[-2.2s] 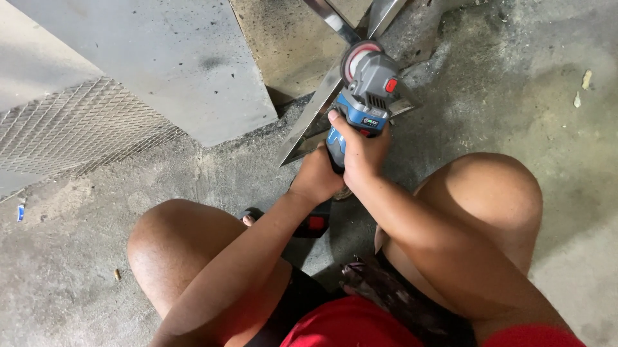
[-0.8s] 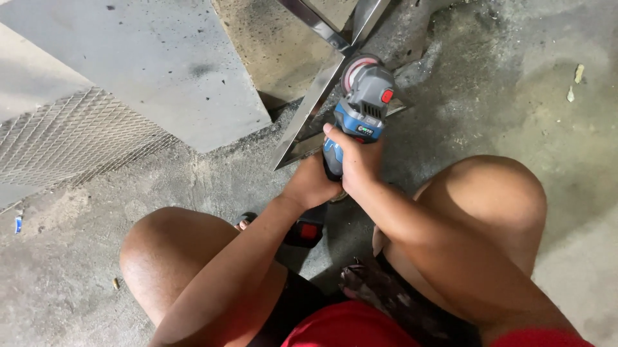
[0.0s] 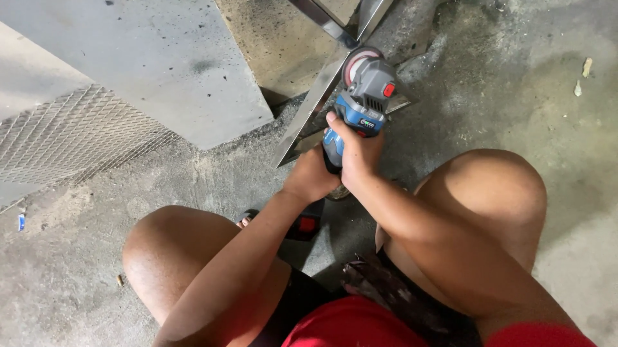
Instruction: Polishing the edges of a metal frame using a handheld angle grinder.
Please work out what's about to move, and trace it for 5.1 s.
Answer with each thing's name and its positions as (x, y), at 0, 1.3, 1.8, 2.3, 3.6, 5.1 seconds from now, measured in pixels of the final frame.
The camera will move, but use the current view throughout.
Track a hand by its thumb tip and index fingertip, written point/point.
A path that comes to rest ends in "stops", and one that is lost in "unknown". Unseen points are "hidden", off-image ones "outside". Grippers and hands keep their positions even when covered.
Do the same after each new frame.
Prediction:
blue and gray angle grinder: (358, 115) (354, 111) (351, 111) (348, 109) (343, 106) (341, 100)
left hand: (349, 182)/(334, 156) (351, 177)/(332, 151) (349, 176)/(329, 150) (349, 174)/(328, 149) (350, 176)/(324, 150) (346, 169)/(315, 144)
right hand: (329, 112)/(349, 110) (323, 108)/(346, 104) (315, 108)/(342, 103) (315, 107)/(343, 101) (304, 111)/(330, 99) (296, 107)/(324, 97)

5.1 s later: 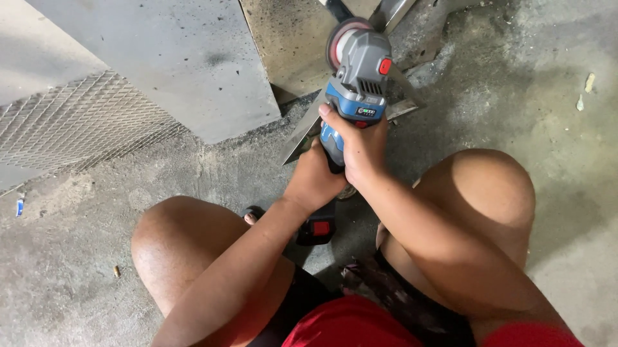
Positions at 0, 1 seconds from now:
right hand: (313, 104)/(339, 97) (299, 106)/(326, 94)

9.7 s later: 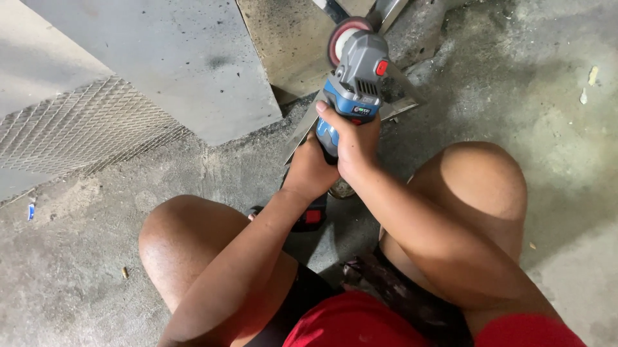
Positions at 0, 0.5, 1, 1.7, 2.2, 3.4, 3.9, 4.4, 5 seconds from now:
blue and gray angle grinder: (351, 100) (356, 104) (361, 110) (361, 106) (362, 103) (369, 85) (369, 80) (365, 87) (367, 89)
left hand: (348, 158)/(321, 137) (346, 163)/(322, 142) (343, 164)/(322, 144) (345, 165)/(325, 143) (349, 161)/(328, 139) (359, 152)/(338, 128) (359, 147)/(333, 117) (361, 143)/(336, 121) (355, 137)/(336, 113)
right hand: (311, 102)/(342, 91) (320, 104)/(342, 97) (332, 107)/(353, 103) (325, 101)/(353, 99) (322, 97)/(350, 94) (335, 76)/(374, 75) (345, 81)/(359, 81) (339, 84)/(362, 81) (339, 81)/(370, 75)

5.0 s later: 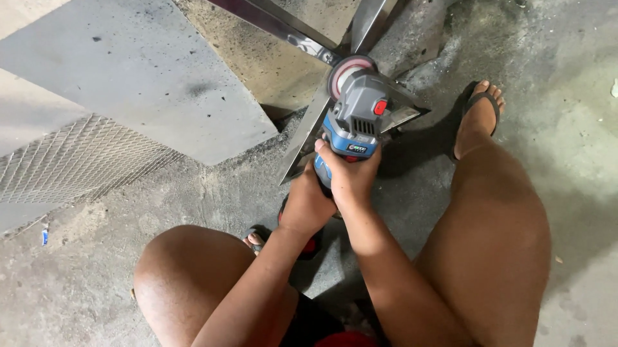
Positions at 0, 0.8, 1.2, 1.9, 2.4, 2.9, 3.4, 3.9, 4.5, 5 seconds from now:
left hand: (338, 192)/(319, 160) (335, 198)/(317, 170) (334, 197)/(315, 168) (333, 196)/(316, 169) (330, 194)/(308, 164) (335, 190)/(312, 160) (330, 192)/(310, 162) (328, 193)/(308, 164) (327, 191)/(306, 164) (334, 191)/(310, 161)
right hand: (313, 139)/(350, 124) (317, 141)/(350, 133) (312, 141)/(345, 129) (317, 140)/(346, 131) (304, 143)/(341, 132) (307, 134)/(346, 123) (309, 134)/(348, 124) (308, 136)/(347, 125) (308, 140)/(347, 127) (300, 140)/(343, 122)

